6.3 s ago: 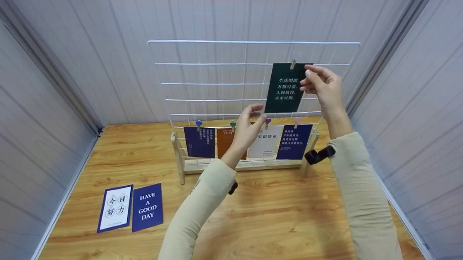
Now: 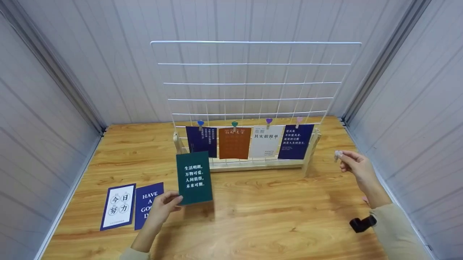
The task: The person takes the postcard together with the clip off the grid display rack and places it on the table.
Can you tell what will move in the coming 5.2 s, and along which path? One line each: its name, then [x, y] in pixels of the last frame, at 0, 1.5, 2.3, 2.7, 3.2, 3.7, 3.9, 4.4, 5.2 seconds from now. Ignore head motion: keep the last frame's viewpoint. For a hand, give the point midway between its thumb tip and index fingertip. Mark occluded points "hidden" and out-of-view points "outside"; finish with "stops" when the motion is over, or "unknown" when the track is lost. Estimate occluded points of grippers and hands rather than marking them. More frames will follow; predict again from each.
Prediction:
dark green postcard: [195, 178] [182, 205] stops
white heart clip: [338, 155] [351, 193] [356, 199] stops
left hand: [179, 194] [166, 217] [164, 218] [165, 214] [166, 197] [171, 178] [177, 175] [188, 172] [188, 160]
right hand: [336, 153] [349, 191] [353, 198] [354, 198] [361, 181] [349, 165] [343, 163] [324, 161] [279, 162]

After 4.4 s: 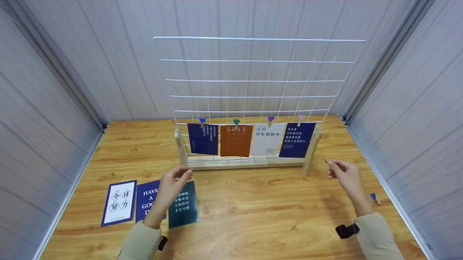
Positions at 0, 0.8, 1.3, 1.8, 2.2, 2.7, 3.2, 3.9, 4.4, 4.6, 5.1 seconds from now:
left hand: [189, 169] [189, 157] [189, 151] [188, 148] stops
right hand: [325, 160] [280, 161] [251, 155] [234, 148] [225, 142] [214, 126] [206, 123] [200, 118] stops

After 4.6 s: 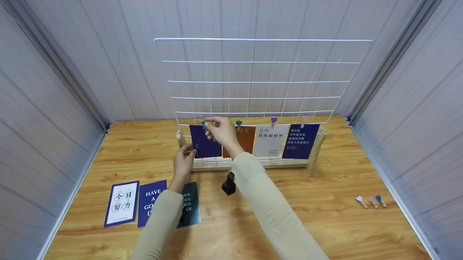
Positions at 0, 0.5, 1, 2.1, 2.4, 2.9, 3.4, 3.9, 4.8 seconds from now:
blue postcard with vertical text: [206, 142] [206, 142] [205, 144] [205, 145] [204, 146] [203, 146] [203, 147] [204, 150] [210, 174]
blue heart clip: [204, 123] [204, 123] [204, 123] [203, 120] [203, 121] [202, 122] [202, 119] [206, 123] [228, 167]
left hand: [192, 146] [192, 146] [191, 147] [190, 148] [189, 148] [189, 149] [188, 150] [189, 154] [195, 179]
right hand: [203, 121] [202, 120] [202, 118] [201, 116] [201, 117] [199, 119] [200, 116] [204, 121] [226, 164]

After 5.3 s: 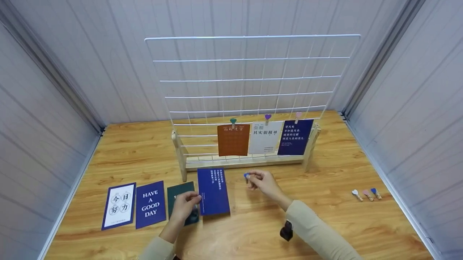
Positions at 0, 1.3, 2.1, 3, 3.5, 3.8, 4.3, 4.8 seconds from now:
blue postcard with vertical text: [213, 191] [216, 203] stops
blue heart clip: [247, 176] [341, 187] [349, 192] [346, 193] stops
left hand: [198, 194] [199, 202] [196, 203] [191, 190] [192, 180] [199, 176] [211, 165] [213, 156]
right hand: [244, 174] [340, 186] [347, 192] [352, 188] [343, 174] [328, 167] [301, 161] [275, 155]

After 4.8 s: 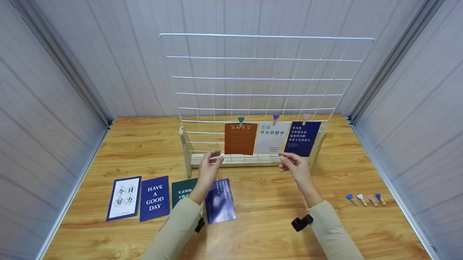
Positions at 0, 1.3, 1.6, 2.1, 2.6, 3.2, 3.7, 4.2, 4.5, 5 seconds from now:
orange postcard: [240, 139] [240, 139] [240, 139] [239, 140] [240, 142] [239, 145] [239, 145] [240, 153] [240, 160] [244, 174]
green heart clip: [241, 121] [241, 121] [241, 121] [241, 120] [241, 120] [241, 120] [243, 117] [247, 126] [251, 135] [264, 152]
left hand: [219, 153] [223, 141] [224, 140] [225, 140] [225, 140] [224, 143] [224, 144] [224, 152] [225, 160] [229, 172]
right hand: [280, 156] [242, 120] [239, 118] [238, 116] [237, 117] [237, 116] [239, 113] [244, 123] [248, 132] [261, 149]

